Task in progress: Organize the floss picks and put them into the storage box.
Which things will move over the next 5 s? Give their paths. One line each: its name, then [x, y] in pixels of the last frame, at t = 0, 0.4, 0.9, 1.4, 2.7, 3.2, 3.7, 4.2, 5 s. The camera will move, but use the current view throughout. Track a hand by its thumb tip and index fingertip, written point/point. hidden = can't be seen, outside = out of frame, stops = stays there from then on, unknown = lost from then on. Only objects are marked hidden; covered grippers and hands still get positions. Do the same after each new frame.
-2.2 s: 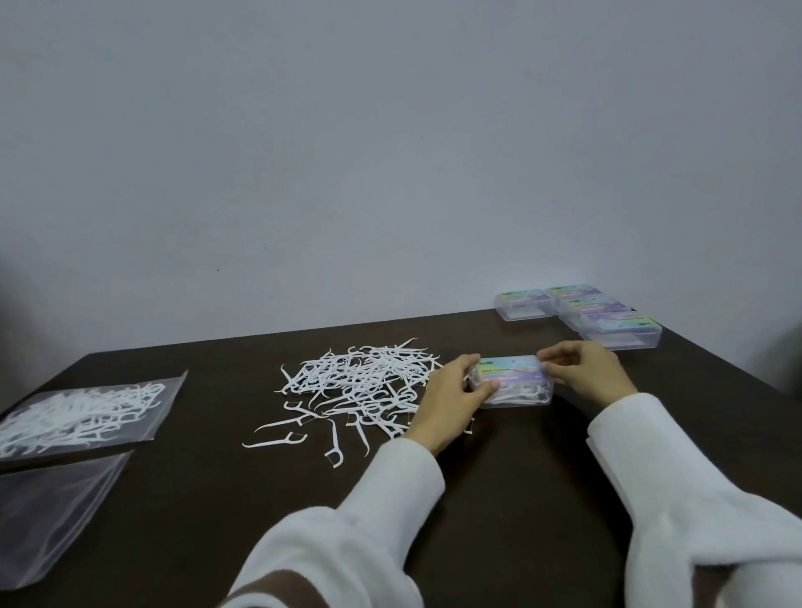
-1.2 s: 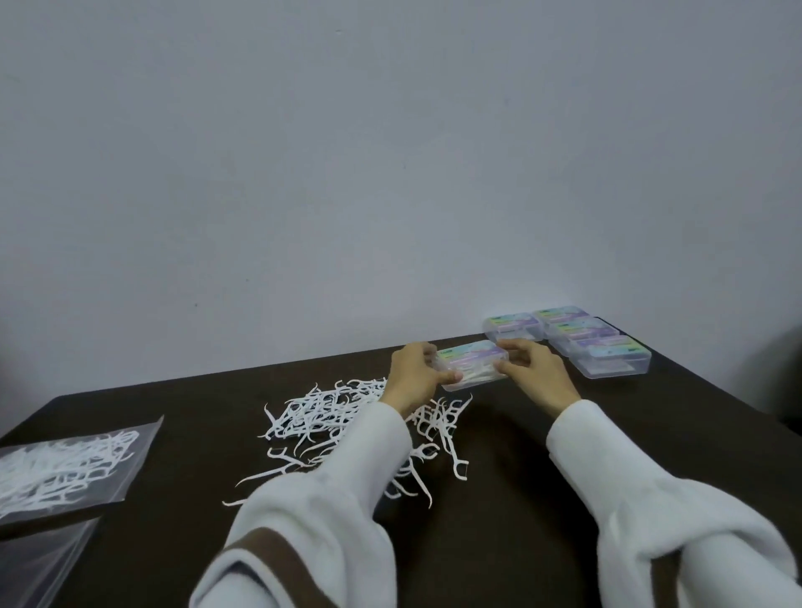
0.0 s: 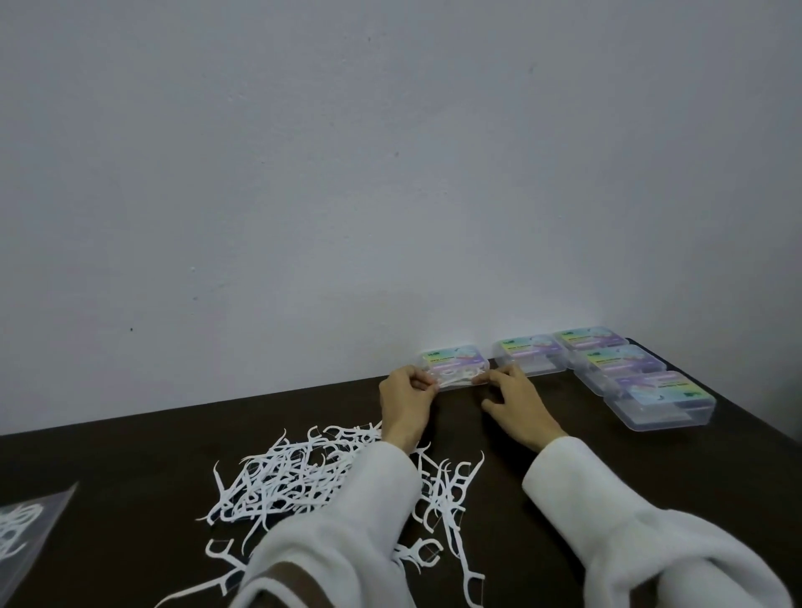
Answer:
clear plastic box with hinged labeled lid: [531, 355] [530, 355] [514, 402] [492, 433] [458, 462] [441, 463] [475, 455] [473, 463] [473, 463]
left hand: [435, 386]/[436, 382] [423, 374]/[427, 368] [455, 429]/[454, 398] [429, 479]/[440, 443] [423, 506]/[428, 465] [372, 455]/[372, 405] [341, 468]/[352, 422] [280, 513]/[294, 477] [259, 508]/[283, 478]
right hand: [479, 401]/[470, 379] [514, 388]/[516, 346] [506, 422]/[494, 375] [495, 459]/[469, 410] [438, 497]/[475, 418] [438, 500]/[445, 407] [489, 501]/[498, 421] [385, 562]/[391, 523] [344, 525]/[347, 484]

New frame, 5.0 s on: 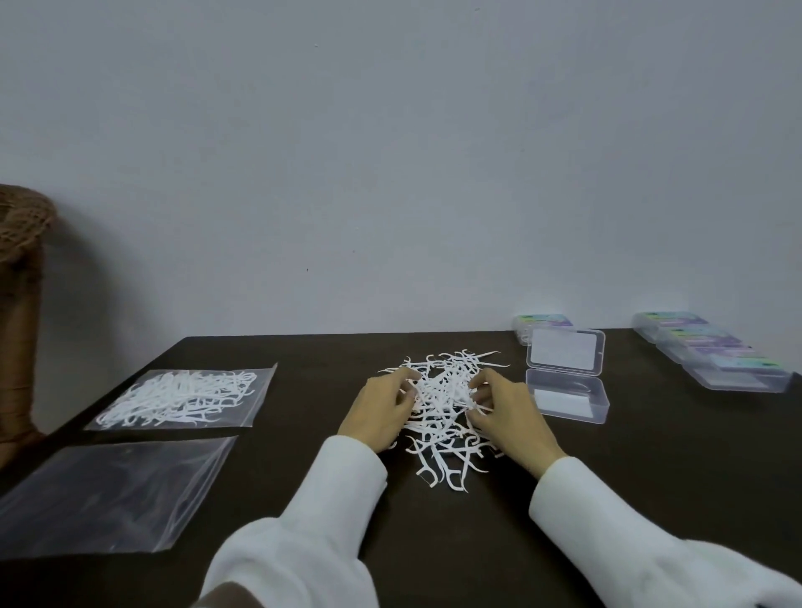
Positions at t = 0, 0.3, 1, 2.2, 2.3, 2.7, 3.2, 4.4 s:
bunch of white floss picks: hidden [431, 397] [443, 391] [521, 346] [526, 342] [539, 336] [578, 373] [548, 386]
small bunch of white floss picks: hidden [475, 397] [497, 388] [564, 401] [564, 401] [564, 401] [564, 401] hidden
left hand: [408, 387]/[421, 374] [425, 411]/[442, 386] [440, 393]/[439, 386] [515, 342]/[514, 342] [523, 339]/[522, 339] [528, 333]/[526, 334] [570, 363]/[563, 354] [532, 376]/[542, 361]
right hand: [467, 407]/[468, 382] [478, 406]/[472, 391] [496, 385]/[495, 379] [564, 376]/[552, 366] [555, 361]/[556, 343] [581, 356]/[577, 352] [597, 361]/[592, 358] [573, 383]/[565, 384]

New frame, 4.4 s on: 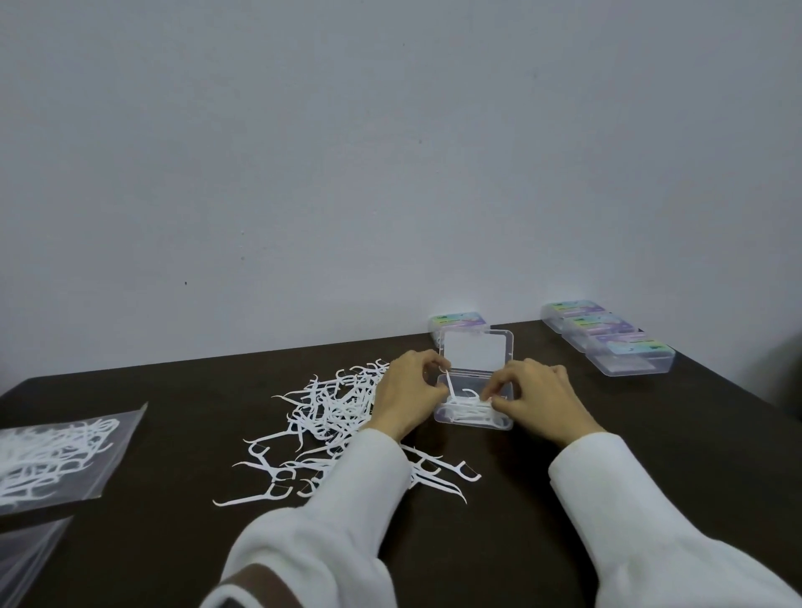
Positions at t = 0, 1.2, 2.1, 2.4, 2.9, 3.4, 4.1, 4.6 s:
bunch of white floss picks: [461, 394] [460, 398] [466, 409] hidden hidden hidden hidden hidden
bunch of white floss picks: hidden hidden hidden hidden hidden [330, 471] [333, 465] [347, 402]
small bunch of white floss picks: hidden hidden hidden hidden hidden [402, 468] [403, 459] [448, 397]
left hand: [446, 384]/[455, 366] [437, 358]/[442, 353] [453, 370]/[457, 368] [438, 371]/[444, 366] [322, 476]/[324, 426] [348, 483]/[342, 448] [333, 469]/[336, 450] [350, 410]/[348, 390]
right hand: [486, 387]/[478, 389] [480, 391]/[476, 392] [486, 381]/[481, 368] [473, 384]/[467, 382] [397, 472]/[395, 439] [386, 481]/[393, 453] [399, 470]/[405, 460] [445, 403]/[449, 396]

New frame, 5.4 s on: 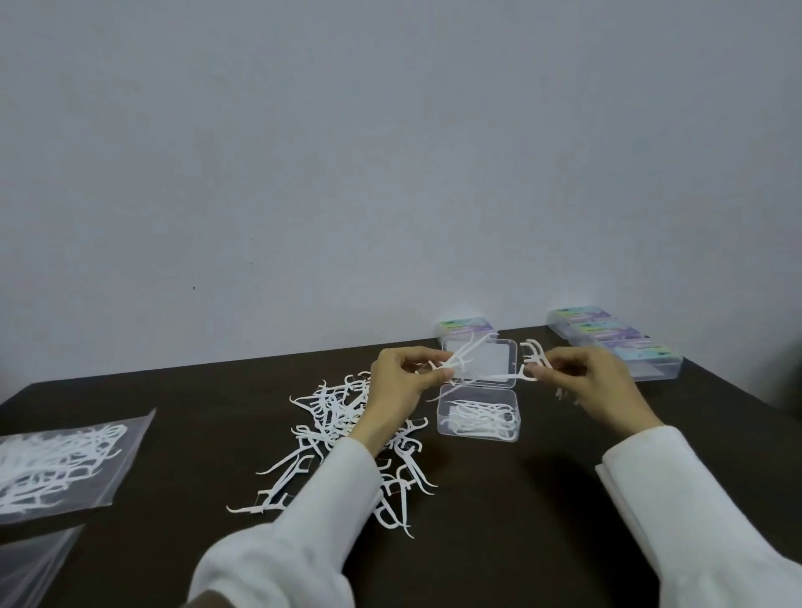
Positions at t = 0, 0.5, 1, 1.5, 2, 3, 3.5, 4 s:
bunch of white floss picks: [459, 359] [472, 367] [478, 374] [475, 377] [478, 413] hidden hidden hidden
small bunch of white floss picks: [528, 365] [516, 375] [529, 372] [532, 377] [518, 364] [492, 409] [492, 411] [499, 407]
left hand: [454, 369]/[453, 353] [465, 376]/[464, 363] [477, 385]/[475, 369] [476, 384]/[474, 370] [467, 397]/[465, 358] [463, 398]/[465, 379] [470, 405]/[471, 394] [474, 407]/[467, 408]
right hand: [527, 364]/[527, 367] [515, 373]/[511, 365] [531, 363]/[525, 364] [529, 375]/[526, 385] [519, 359]/[514, 361] [489, 413]/[490, 402] [498, 414]/[492, 403] [508, 406]/[502, 399]

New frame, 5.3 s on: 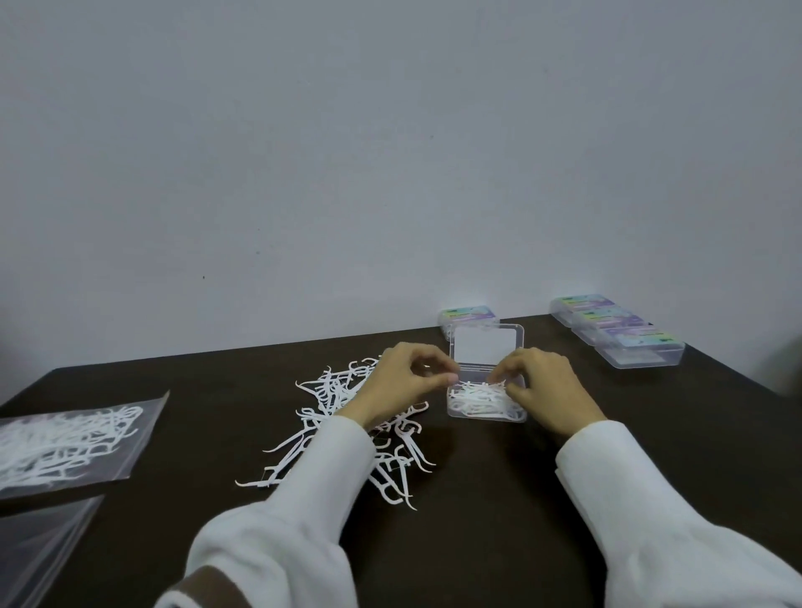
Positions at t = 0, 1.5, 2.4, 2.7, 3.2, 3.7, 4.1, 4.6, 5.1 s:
bunch of white floss picks: hidden [339, 423] [362, 350] [421, 344] [466, 330] [464, 331] [465, 337] [480, 354] [483, 357]
small bunch of white floss picks: hidden [375, 424] [454, 358] [486, 380] [514, 371] [507, 358] [490, 394] hidden hidden
left hand: [459, 377]/[461, 371] [337, 423]/[338, 412] [362, 351]/[366, 352] [407, 340]/[414, 352] [453, 328]/[458, 332] [447, 324]/[457, 338] [447, 326]/[454, 340] [468, 341]/[473, 352] [479, 341]/[480, 342]
right hand: [501, 381]/[485, 379] [370, 431]/[370, 420] [459, 354]/[453, 344] [495, 373]/[488, 361] [515, 368]/[502, 356] [505, 362]/[509, 357] [499, 375]/[490, 363] [502, 360]/[501, 351] [509, 354]/[505, 353]

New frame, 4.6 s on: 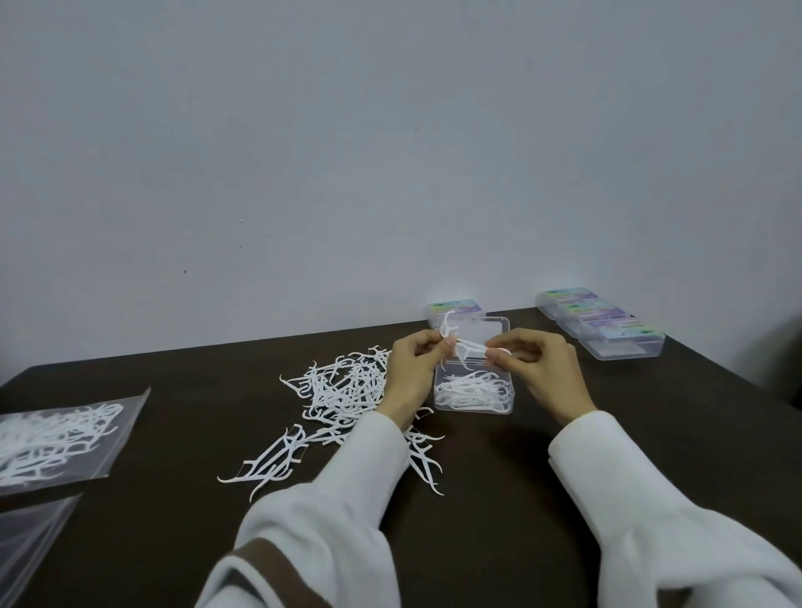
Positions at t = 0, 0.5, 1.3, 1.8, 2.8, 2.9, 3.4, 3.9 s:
bunch of white floss picks: [465, 347] [468, 350] [474, 386] [475, 390] hidden hidden hidden hidden
bunch of white floss picks: [271, 459] [271, 459] [271, 459] [271, 459] [271, 459] [276, 456] [299, 452] [306, 451]
small bunch of white floss picks: hidden hidden hidden hidden [406, 446] [400, 446] [390, 452] [378, 450]
left hand: [453, 334]/[458, 345] [464, 334]/[465, 335] [465, 376]/[474, 373] [446, 370]/[471, 378] [294, 444]/[284, 415] [296, 470]/[281, 424] [296, 467]/[307, 423] [297, 444]/[309, 431]
right hand: [487, 352]/[485, 344] [493, 346]/[489, 346] [485, 372]/[481, 374] [492, 365]/[482, 370] [388, 452]/[396, 421] [389, 451]/[398, 423] [406, 451]/[406, 441] [397, 436]/[395, 425]

